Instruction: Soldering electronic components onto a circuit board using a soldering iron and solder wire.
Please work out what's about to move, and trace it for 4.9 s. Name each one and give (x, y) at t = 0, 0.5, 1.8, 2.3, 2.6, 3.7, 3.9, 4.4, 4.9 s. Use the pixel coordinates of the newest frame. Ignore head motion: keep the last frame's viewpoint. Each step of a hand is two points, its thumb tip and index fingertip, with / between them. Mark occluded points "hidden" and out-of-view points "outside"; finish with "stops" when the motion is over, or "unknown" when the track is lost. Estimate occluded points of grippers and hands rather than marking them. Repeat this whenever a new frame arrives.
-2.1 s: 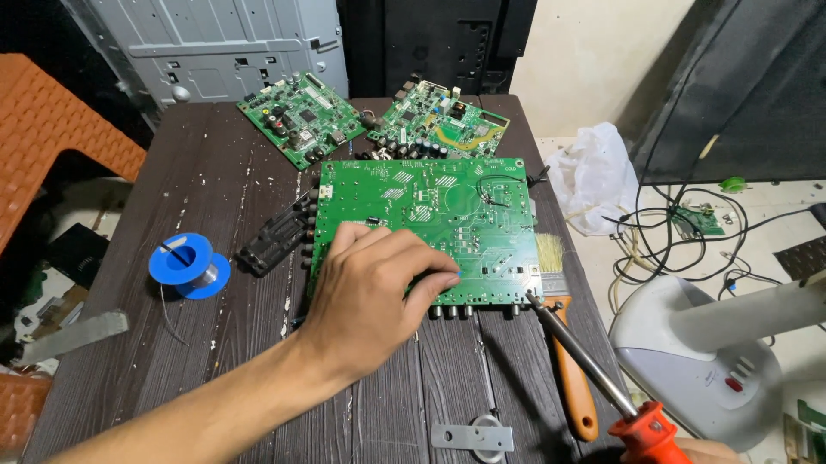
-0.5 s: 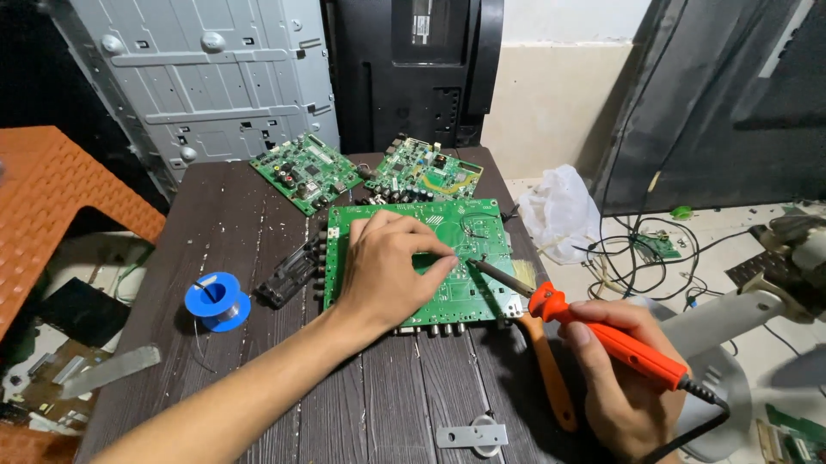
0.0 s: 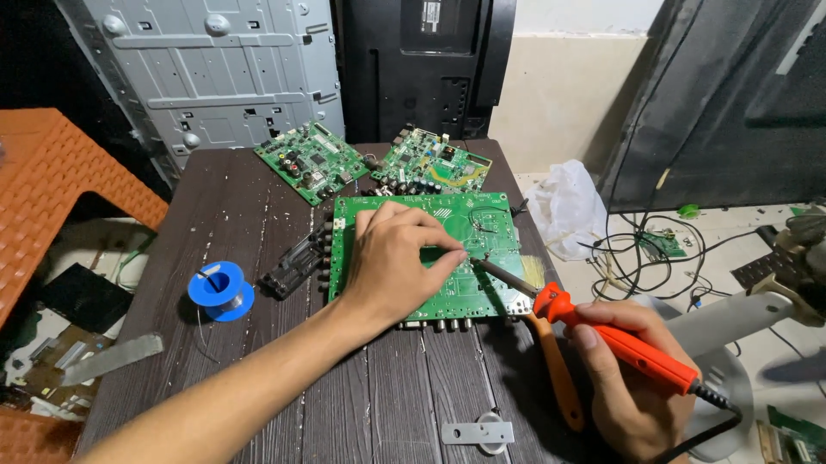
right hand: (586, 329)/(585, 312) (587, 329)/(583, 314) (578, 337)/(582, 319) (581, 338)/(584, 320) (578, 338)/(583, 319) (571, 341)/(570, 324) (571, 340)/(571, 324) (572, 338)/(572, 324) (571, 336)/(575, 319)

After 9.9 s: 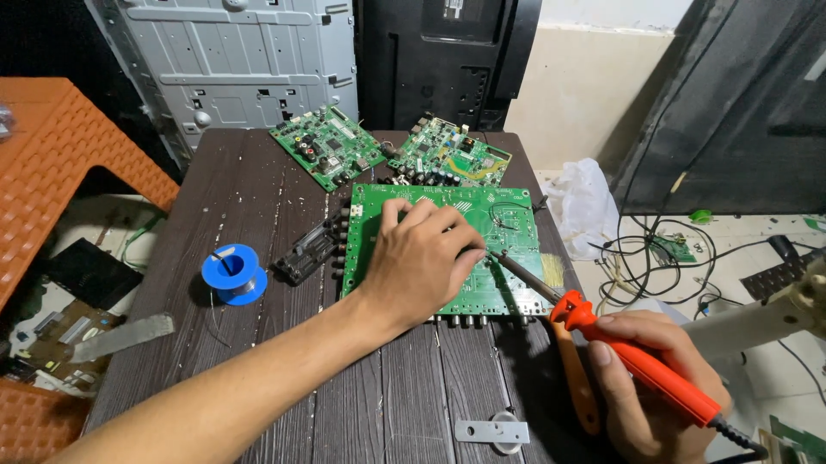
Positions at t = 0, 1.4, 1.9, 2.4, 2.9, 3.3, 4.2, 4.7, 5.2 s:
red-handled soldering iron: (576, 312) (569, 305) (570, 306) (570, 304) (571, 303) (594, 293) (771, 360) (633, 387) (670, 407)
left hand: (487, 256)/(481, 248) (486, 256)/(480, 248) (486, 255)/(480, 249) (486, 255)/(480, 249) (487, 255)/(481, 248) (484, 250)/(480, 245) (438, 315)/(419, 225) (428, 307)/(408, 227) (438, 329)/(413, 226)
right hand: (601, 344)/(603, 324) (590, 335)/(595, 319) (592, 337)/(596, 320) (591, 334)/(596, 317) (596, 335)/(600, 315) (614, 327)/(624, 309) (785, 441)/(818, 405) (647, 444)/(654, 412) (645, 450)/(643, 450)

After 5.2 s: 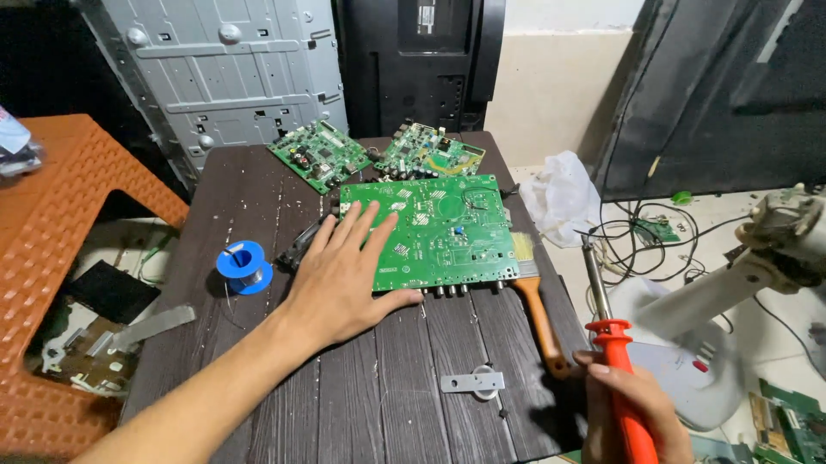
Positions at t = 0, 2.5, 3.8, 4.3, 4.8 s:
red-handled soldering iron: (612, 338) (635, 347) (625, 346) (627, 350) (610, 324)
left hand: (422, 299)/(394, 212) outside unknown
right hand: (594, 376)/(591, 375) (592, 385)/(614, 379) (588, 376)/(608, 371) (590, 382)/(612, 376) (570, 376)/(592, 354)

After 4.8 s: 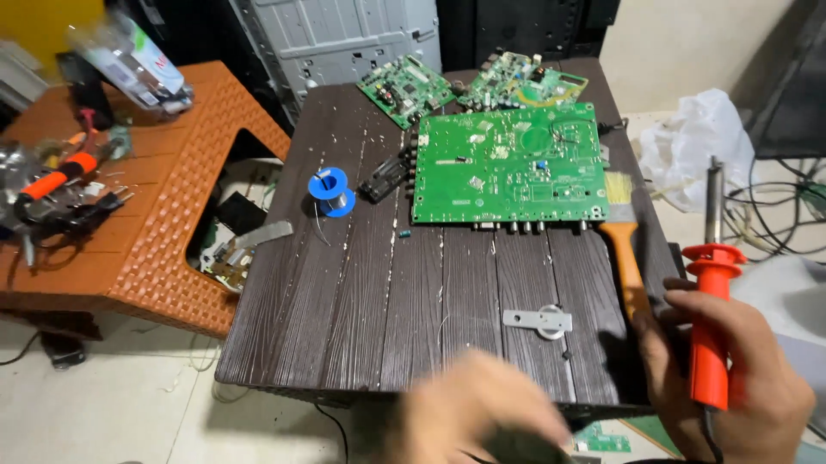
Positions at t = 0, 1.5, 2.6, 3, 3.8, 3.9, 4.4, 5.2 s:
red-handled soldering iron: (714, 266) (719, 296) (729, 305) (771, 304) outside outside (553, 58) (533, 87)
blue spool of solder wire: (332, 192) (609, 309) (570, 315) (556, 258) (375, 114) (370, 112) (382, 114) (385, 104)
left hand: outside/(559, 443) (661, 317)/(588, 305) (572, 343)/(592, 301) (582, 289)/(579, 245) (405, 127)/(398, 95) (402, 125)/(395, 96) (405, 127)/(407, 96) (408, 112)/(391, 82)
right hand: (649, 320)/(681, 297) (707, 358)/(656, 316) (727, 373)/(668, 336) (757, 335)/(717, 314) outside outside (605, 16)/(596, 45) (577, 39)/(568, 76)

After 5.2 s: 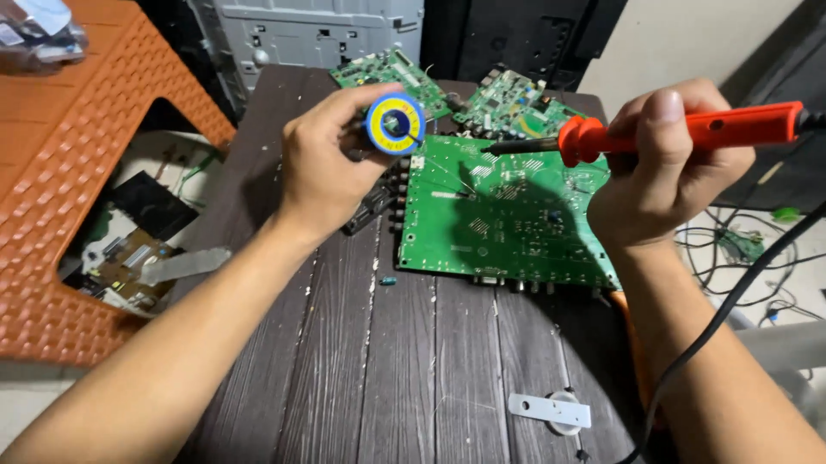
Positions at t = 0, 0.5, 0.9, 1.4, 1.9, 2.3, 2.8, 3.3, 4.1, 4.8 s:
red-handled soldering iron: (586, 140) (573, 139) (559, 138) (558, 143) (562, 136) (570, 136) (560, 133) (549, 133) (528, 142) (521, 150)
blue spool of solder wire: (391, 128) (360, 123) (331, 134) (348, 140) (348, 140) (348, 140) hidden hidden hidden hidden
left hand: (408, 134)/(394, 93) (381, 135)/(369, 117) (352, 128)/(338, 143) (341, 96)/(322, 93) (387, 315)/(390, 283) (415, 260)/(418, 250) (445, 137)/(452, 127) (430, 141)/(437, 132) (428, 148)/(432, 144) (430, 149)/(431, 145)
right hand: (667, 98)/(627, 134) (650, 105)/(616, 135) (624, 109)/(593, 136) (615, 110)/(582, 133) (620, 113)/(586, 136) (628, 101)/(589, 130) (616, 101)/(579, 127) (606, 111)/(575, 133) (580, 121)/(557, 138) (575, 129)/(552, 146)

